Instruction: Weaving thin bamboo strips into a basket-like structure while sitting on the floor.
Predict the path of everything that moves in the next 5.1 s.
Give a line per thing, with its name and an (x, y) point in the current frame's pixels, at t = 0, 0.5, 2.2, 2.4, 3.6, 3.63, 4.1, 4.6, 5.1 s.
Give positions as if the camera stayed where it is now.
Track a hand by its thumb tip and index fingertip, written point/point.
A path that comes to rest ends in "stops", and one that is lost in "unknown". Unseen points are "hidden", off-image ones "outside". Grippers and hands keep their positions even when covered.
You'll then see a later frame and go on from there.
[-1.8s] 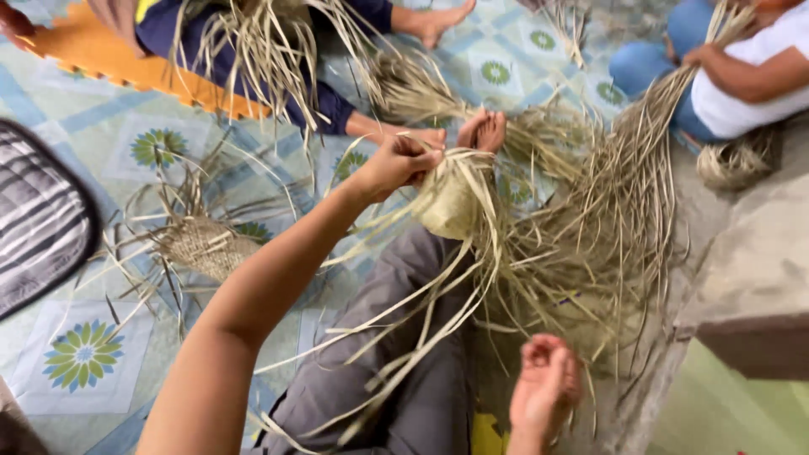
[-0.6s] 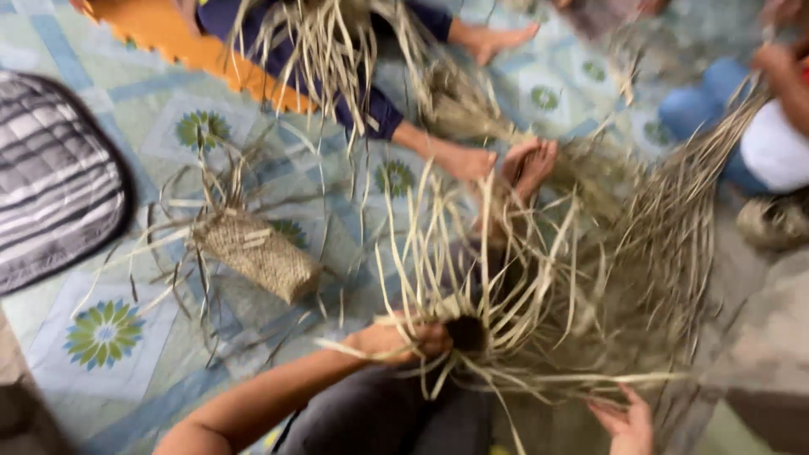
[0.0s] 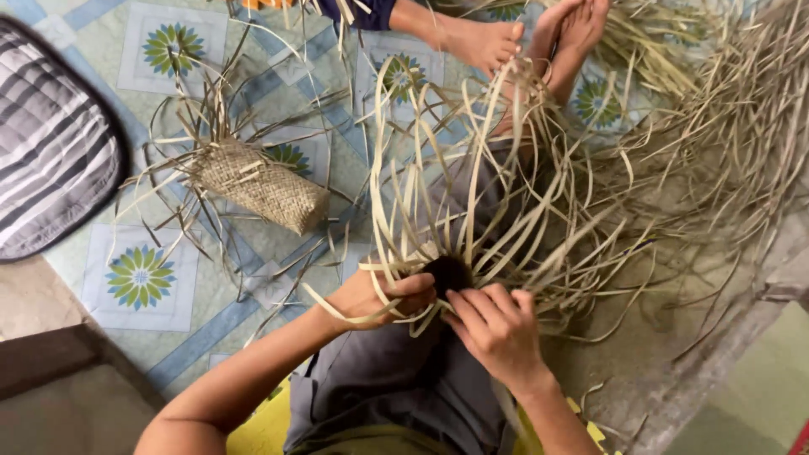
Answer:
small unfinished woven basket with long pale strips: (445, 278) (440, 275) (443, 244) (440, 241) (459, 251) (457, 252) (496, 244) (512, 198) (531, 144)
long cylindrical woven basket with frayed ends: (259, 185) (259, 185) (259, 185) (259, 185) (259, 185) (259, 185) (270, 159) outside outside
left hand: (422, 298)/(426, 291) (404, 295)/(422, 286) (428, 273)/(443, 265) (432, 268)/(445, 264) (437, 279)/(452, 273) (441, 283)/(456, 278) (484, 293)/(490, 285) unknown
right hand: (446, 316)/(452, 289) (476, 302)/(476, 299) (469, 268)/(451, 259) (471, 250)/(453, 241) (450, 246)/(458, 226) (443, 242)/(454, 220) (306, 215)/(304, 138) outside outside

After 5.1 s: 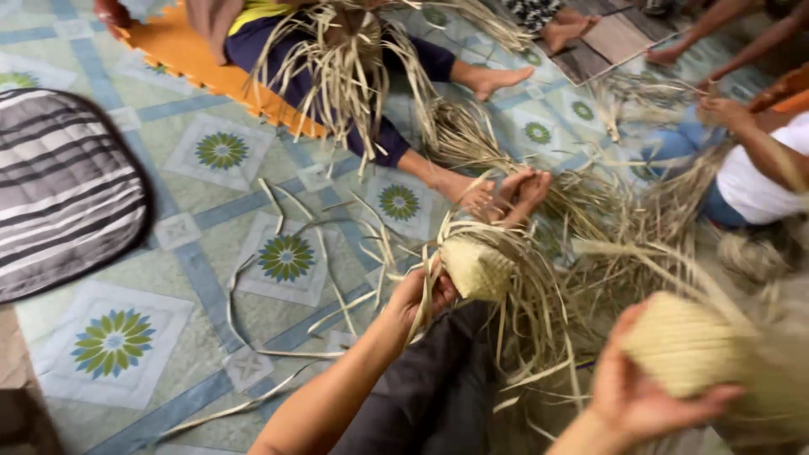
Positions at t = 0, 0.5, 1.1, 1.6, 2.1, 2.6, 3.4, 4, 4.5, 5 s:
small unfinished woven basket with long pale strips: (478, 265) (501, 296) (485, 295) (468, 297) (451, 298) (448, 293) (470, 279) (437, 257) (446, 323) (461, 351)
long cylindrical woven basket with frayed ends: (689, 348) (595, 375) (606, 356) (536, 320) (515, 318) (516, 311) (584, 342) (174, 357) stops
left hand: (441, 259)/(449, 263) (456, 289)/(469, 286) (446, 284)/(454, 295) (434, 287)/(436, 295) (431, 292)/(432, 298) (418, 291)/(419, 294) (461, 301)/(465, 303) (404, 246)/(401, 250) (433, 295)/(435, 299) (455, 355)/(461, 350)
right hand: (730, 383)/(721, 315) (541, 352)/(538, 346) (551, 362)/(551, 320) (568, 352)/(545, 306) (531, 342)/(506, 302) (538, 327)/(507, 297) (510, 382)/(513, 328) (506, 353)/(434, 345) (641, 242)/(571, 197) outside

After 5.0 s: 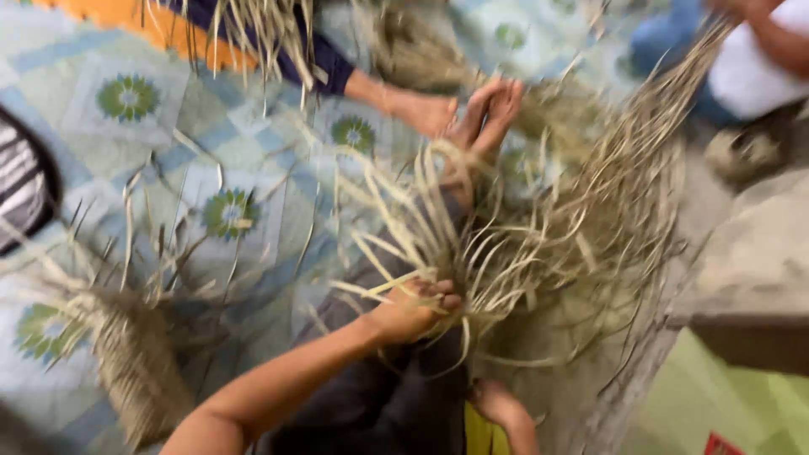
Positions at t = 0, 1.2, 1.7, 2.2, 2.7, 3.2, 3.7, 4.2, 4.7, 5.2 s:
small unfinished woven basket with long pale strips: (453, 310) (450, 329) (449, 332) (454, 337) (454, 340) (452, 340) (448, 340) (458, 341) (419, 194) (449, 216)
left hand: (447, 314)/(453, 308) (453, 330)/(449, 327) (471, 319)/(458, 326) (477, 328)/(466, 326) (472, 332)/(469, 330) (469, 329)/(471, 330) (471, 330)/(467, 331) (467, 336)/(468, 326) (397, 156)/(402, 164) (412, 188)/(418, 187)
right hand: (467, 395)/(477, 391) (470, 332)/(474, 307) (476, 323)/(476, 321) (484, 325)/(482, 326) (476, 315)/(479, 309) (477, 330)/(477, 329) (466, 344)/(466, 341) (437, 359)/(459, 351) outside (569, 273)/(496, 204)

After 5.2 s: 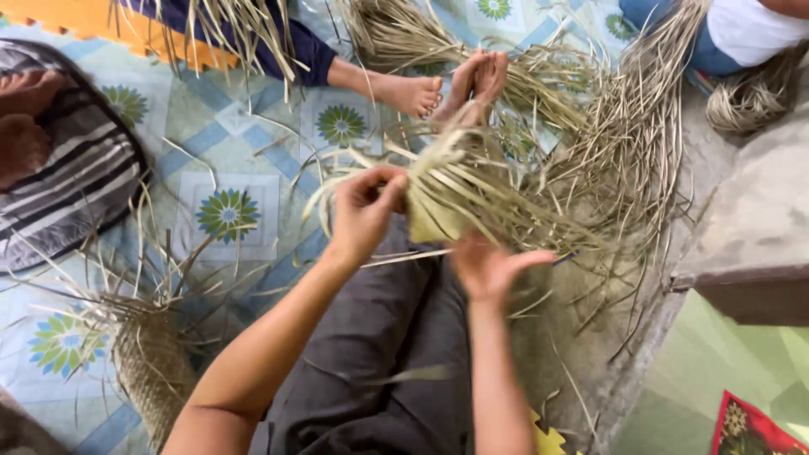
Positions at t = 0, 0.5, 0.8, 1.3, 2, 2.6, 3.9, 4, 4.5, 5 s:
small unfinished woven basket with long pale strips: (439, 209) (443, 299) (444, 307) (432, 304) (437, 307) (440, 311) (437, 315) (438, 317) (427, 304) (431, 313)
left hand: (402, 182)/(409, 182) (442, 283)/(443, 282) (447, 298)/(447, 299) (407, 276)/(429, 251) (430, 295)/(430, 296) (444, 317)/(434, 298) (431, 291)/(428, 288) (434, 296)/(428, 289) (430, 330)/(427, 334) (380, 158)/(373, 118)
right hand: (555, 261)/(484, 196) (662, 439)/(693, 410) (499, 316)/(504, 293) (439, 302)/(444, 294) (446, 304)/(445, 300) (451, 300)/(450, 292) (444, 310)/(443, 307) (446, 306)/(446, 307) (445, 307)/(444, 306) (448, 311)/(449, 301)

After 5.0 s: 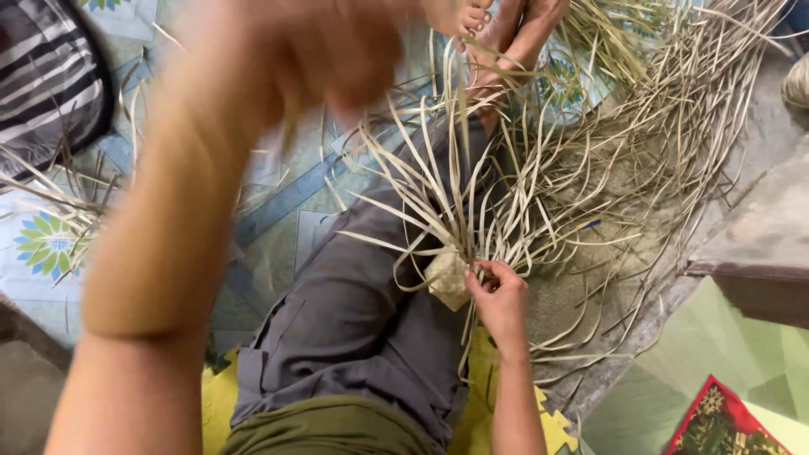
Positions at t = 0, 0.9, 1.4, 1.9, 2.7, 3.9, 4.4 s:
small unfinished woven basket with long pale strips: (450, 274) (454, 291) (448, 279) (450, 284) (449, 282) (459, 267) (449, 283)
left hand: (422, 101)/(421, 41) (465, 264)/(453, 266) (737, 272)/(684, 289) (462, 278)/(460, 270) (465, 262)/(459, 261) (454, 279)/(457, 277) (465, 234)/(468, 233)

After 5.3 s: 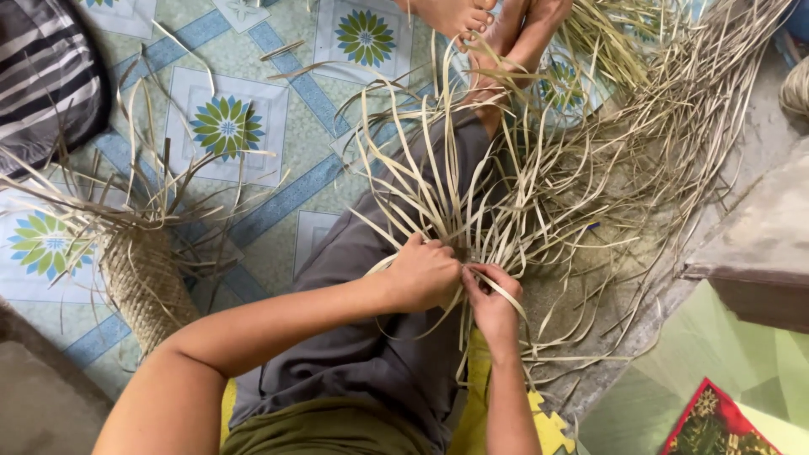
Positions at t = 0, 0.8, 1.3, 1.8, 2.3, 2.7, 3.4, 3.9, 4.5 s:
small unfinished woven basket with long pale strips: (453, 272) (443, 285) (444, 289) (444, 282) (448, 278) (446, 295) (437, 295) (439, 296) (431, 296)
right hand: (458, 272)/(459, 270) (456, 289)/(461, 282) (453, 288)/(464, 282) (422, 307)/(439, 284) (551, 435)/(544, 403) (519, 424)/(521, 436) (452, 288)/(458, 277) (471, 276)/(470, 275) (728, 340)/(763, 389)

